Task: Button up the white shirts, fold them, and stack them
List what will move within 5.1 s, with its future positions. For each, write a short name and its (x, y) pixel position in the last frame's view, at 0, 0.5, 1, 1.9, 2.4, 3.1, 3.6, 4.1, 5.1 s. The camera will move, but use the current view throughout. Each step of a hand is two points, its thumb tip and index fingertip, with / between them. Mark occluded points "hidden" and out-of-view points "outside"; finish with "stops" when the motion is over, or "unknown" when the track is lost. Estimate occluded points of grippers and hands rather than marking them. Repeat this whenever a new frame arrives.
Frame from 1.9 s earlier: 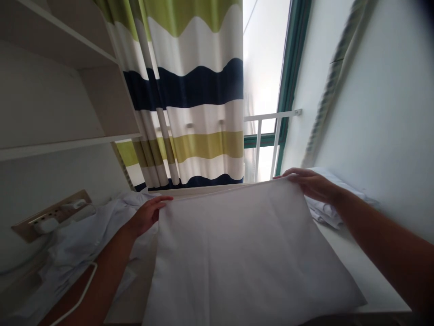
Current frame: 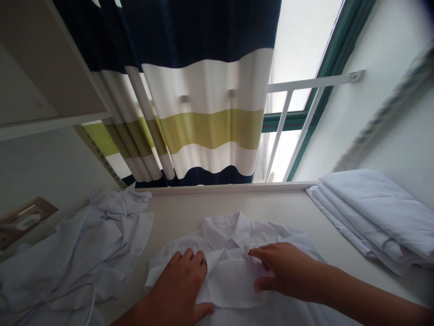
white shirt: (231, 290) (237, 296) (238, 310) (233, 293) (229, 280) (230, 277) (237, 280) stops
left hand: (214, 309)/(212, 274) outside/(226, 289) unknown
right hand: (256, 292)/(245, 258) (275, 322)/(248, 280) (256, 270)/(242, 257) (254, 251)/(234, 242) (247, 240)/(231, 232) (262, 229)/(251, 216) (282, 245)/(262, 224) (290, 221)/(297, 221) (279, 200)/(282, 208)

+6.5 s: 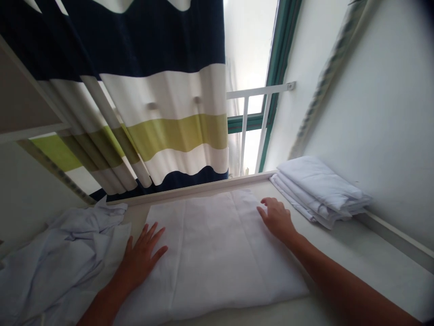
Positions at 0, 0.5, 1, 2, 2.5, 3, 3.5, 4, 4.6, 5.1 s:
white shirt: (214, 254) (214, 254) (208, 254) (212, 258) (214, 257) (210, 265) (208, 260) (217, 259) (214, 259) (230, 256)
left hand: (165, 247)/(165, 230) (166, 261)/(167, 242) (177, 285)/(177, 254) (160, 317)/(160, 281) (154, 226)/(151, 231) (154, 231)/(152, 233) (153, 228)/(151, 233) (151, 231)/(150, 234) (150, 227)/(148, 228) (172, 196)/(169, 199)
right hand: (257, 208)/(259, 205) (271, 214)/(273, 220) (240, 256)/(242, 227) (254, 288)/(249, 249) outside/(131, 317) (175, 234)/(188, 207) (206, 195)/(209, 191) (185, 262)/(188, 242) outside (179, 314)/(180, 320)

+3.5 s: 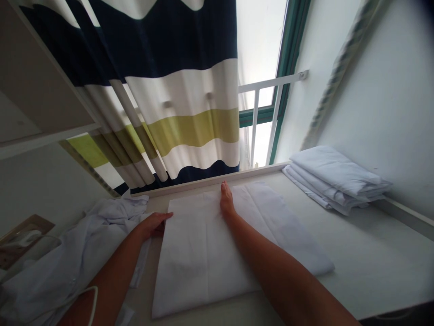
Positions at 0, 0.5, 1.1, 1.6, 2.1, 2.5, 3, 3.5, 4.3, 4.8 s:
white shirt: (227, 243) (237, 241) (233, 241) (253, 234) (273, 235) (278, 237) (281, 235) (273, 232) (284, 231) (275, 224)
left hand: (176, 214)/(173, 220) (175, 216)/(172, 220) (174, 213)/(171, 215) (193, 185)/(191, 187) (267, 173)/(263, 175) (284, 186)/(279, 188) (287, 182)/(281, 188) (261, 209)/(265, 196) (287, 250)/(290, 227) (290, 279)/(304, 262)
right hand: (223, 185)/(224, 182) (210, 239)/(210, 225) (159, 307)/(165, 297) (214, 273)/(216, 279) (319, 243)/(306, 250) (336, 244)/(326, 244) (333, 247)/(331, 242) (301, 246)/(286, 225) (274, 207)/(270, 195) (266, 192)/(261, 185)

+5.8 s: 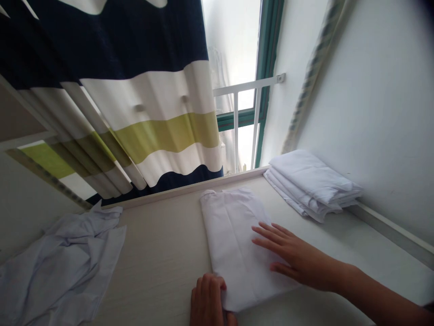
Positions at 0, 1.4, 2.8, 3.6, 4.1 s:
white shirt: (243, 246) (243, 285) (259, 260) (250, 257) (255, 254)
right hand: (271, 264)/(253, 240) outside unknown

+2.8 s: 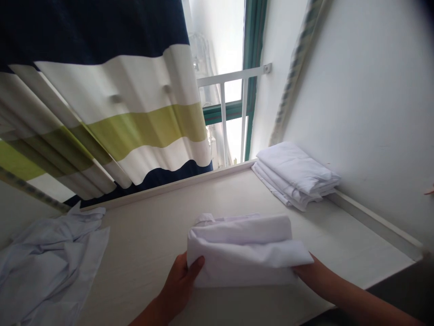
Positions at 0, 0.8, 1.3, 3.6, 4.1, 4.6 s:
white shirt: (244, 252) (236, 249) (241, 246) (251, 268) (295, 175) (299, 154)
left hand: (201, 257)/(204, 262) (203, 243)/(192, 252) (229, 256)/(225, 224) (230, 256)/(234, 247) (284, 165)/(269, 155) (287, 155)/(267, 143)

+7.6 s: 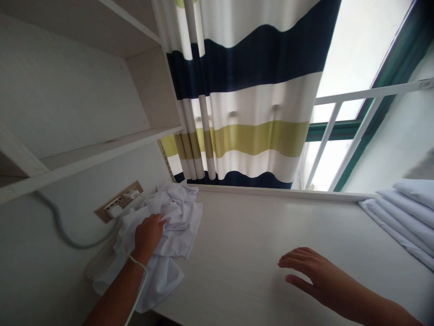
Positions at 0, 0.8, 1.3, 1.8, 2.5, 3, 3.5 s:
white shirt: (166, 226) (273, 254) (314, 251) (319, 241) (295, 248) (326, 291) (311, 286)
left hand: (163, 220)/(161, 221) (242, 278)/(240, 252) (263, 264)/(257, 248) (243, 222)/(241, 225) (186, 224)/(188, 228) (257, 237)/(249, 226) (229, 197)/(229, 199)
right hand: (288, 281)/(276, 269) (322, 228)/(317, 221) (345, 210)/(339, 217) (349, 233)/(374, 254) (421, 212)/(408, 214) (358, 246)/(365, 234) (350, 238)/(362, 233)

